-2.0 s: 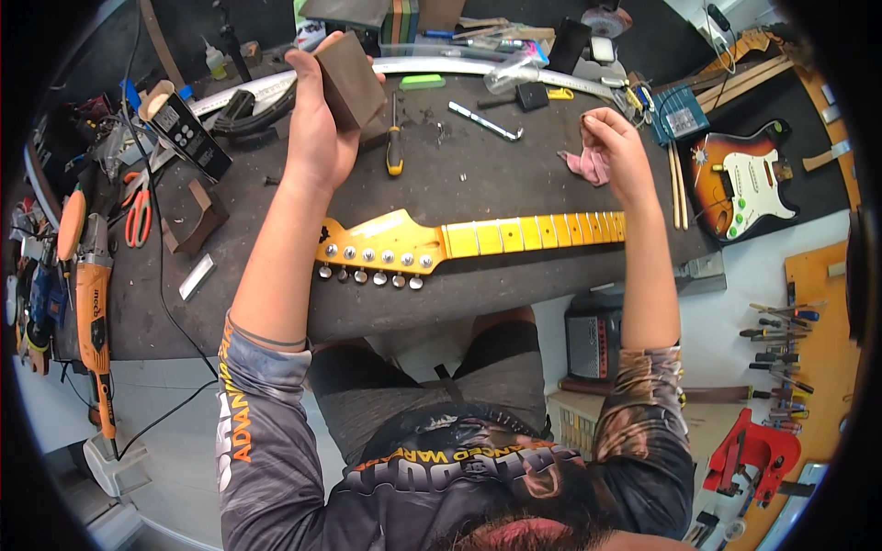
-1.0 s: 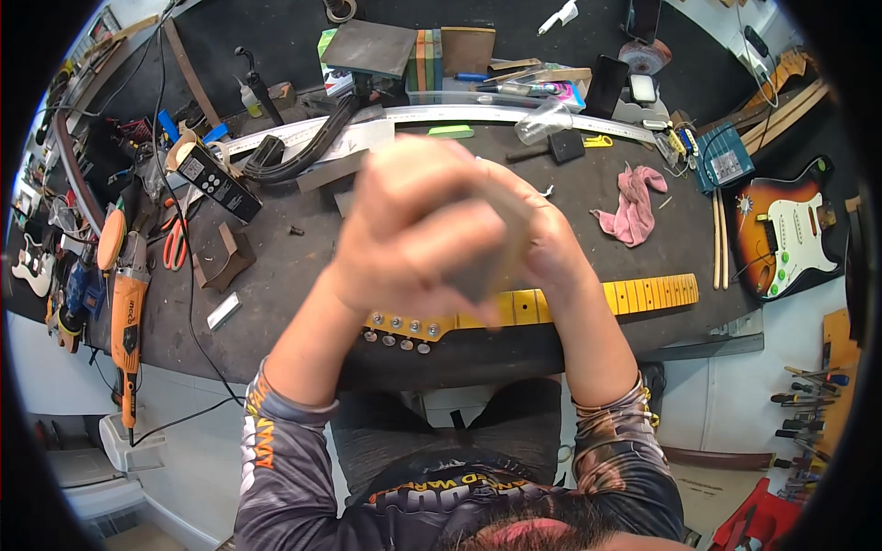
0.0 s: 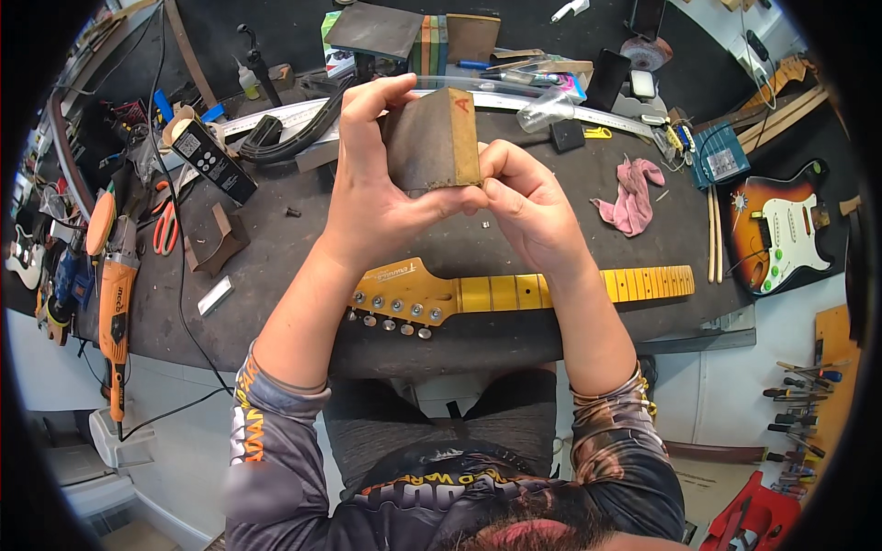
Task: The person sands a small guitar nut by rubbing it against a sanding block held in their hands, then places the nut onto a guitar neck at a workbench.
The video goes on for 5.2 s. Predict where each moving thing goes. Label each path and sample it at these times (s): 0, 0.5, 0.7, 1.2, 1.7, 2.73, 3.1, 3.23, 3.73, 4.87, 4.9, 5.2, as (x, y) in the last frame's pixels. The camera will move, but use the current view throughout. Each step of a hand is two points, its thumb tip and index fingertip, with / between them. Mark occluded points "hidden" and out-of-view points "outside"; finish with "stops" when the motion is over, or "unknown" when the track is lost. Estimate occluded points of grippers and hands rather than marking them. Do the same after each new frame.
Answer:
brown sanding block: (434, 139) (426, 133) (535, 250) (453, 145) (499, 232) (463, 148) (444, 138) (501, 229) (434, 124) (499, 207) (489, 198) (485, 189)
small guitar nut: (481, 183) (491, 168) (491, 173) (492, 184) (493, 178) (496, 166) (497, 163) (494, 164) (480, 168) hidden hidden hidden
left hand: (484, 204)/(406, 73) (487, 210)/(416, 84) (508, 303)/(531, 215) (484, 220)/(466, 114) (498, 280)/(502, 177) (487, 199)/(468, 115) (483, 208)/(455, 121) (506, 299)/(508, 220) (470, 165)/(434, 87) (503, 259)/(481, 184) (499, 246)/(477, 171) (501, 240)/(481, 177)
right hand: (490, 179)/(479, 185) (501, 167)/(478, 165) (527, 173)/(472, 145) (513, 182)/(458, 154) (505, 170)/(470, 153) (509, 161)/(490, 150) (506, 157)/(487, 147) (503, 154)/(482, 143) (490, 166)/(474, 157) (502, 151)/(487, 144) stops

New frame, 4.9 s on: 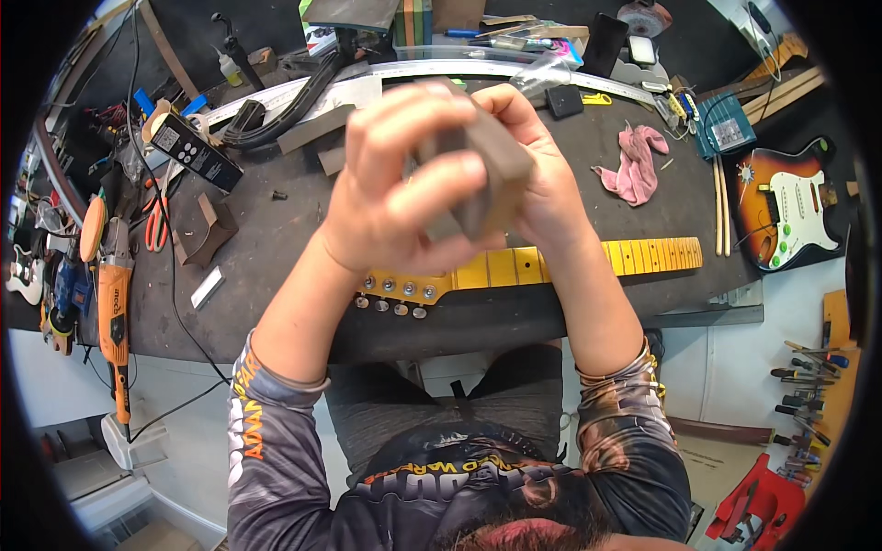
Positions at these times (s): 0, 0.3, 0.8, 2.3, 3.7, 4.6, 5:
brown sanding block: (478, 165) (473, 156) (476, 183) (418, 101) (479, 181) (476, 172) (480, 161)
left hand: (493, 217)/(460, 134) (496, 211)/(464, 141) (489, 228)/(492, 137) (394, 108)/(386, 37) (485, 210)/(482, 104) (493, 242)/(488, 143) (493, 208)/(460, 124)
right hand: (490, 114)/(474, 108) (487, 115)/(472, 110) (485, 121)/(465, 111) (477, 112)/(467, 112) (467, 125)/(458, 119) (483, 117)/(468, 113) (488, 115)/(470, 107)

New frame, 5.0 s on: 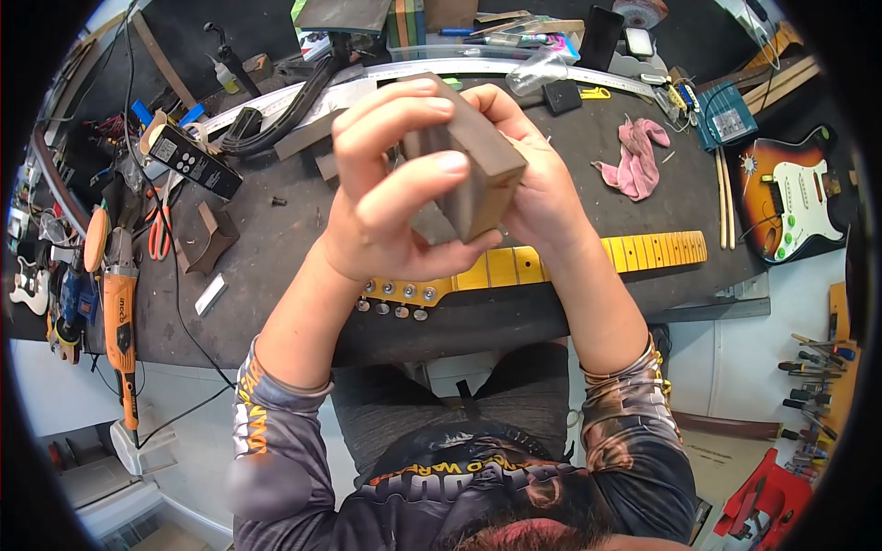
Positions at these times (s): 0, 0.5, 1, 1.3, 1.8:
brown sanding block: (471, 161) (443, 139) (460, 153) (453, 156) (466, 177)
left hand: (488, 208)/(446, 125) (481, 208)/(441, 134) (473, 195)/(466, 117) (463, 183)/(462, 95) (478, 205)/(454, 94)
right hand: (479, 113)/(461, 106) (481, 115)/(463, 111) (464, 124)/(453, 123) (464, 131)/(457, 125) (475, 131)/(466, 120)

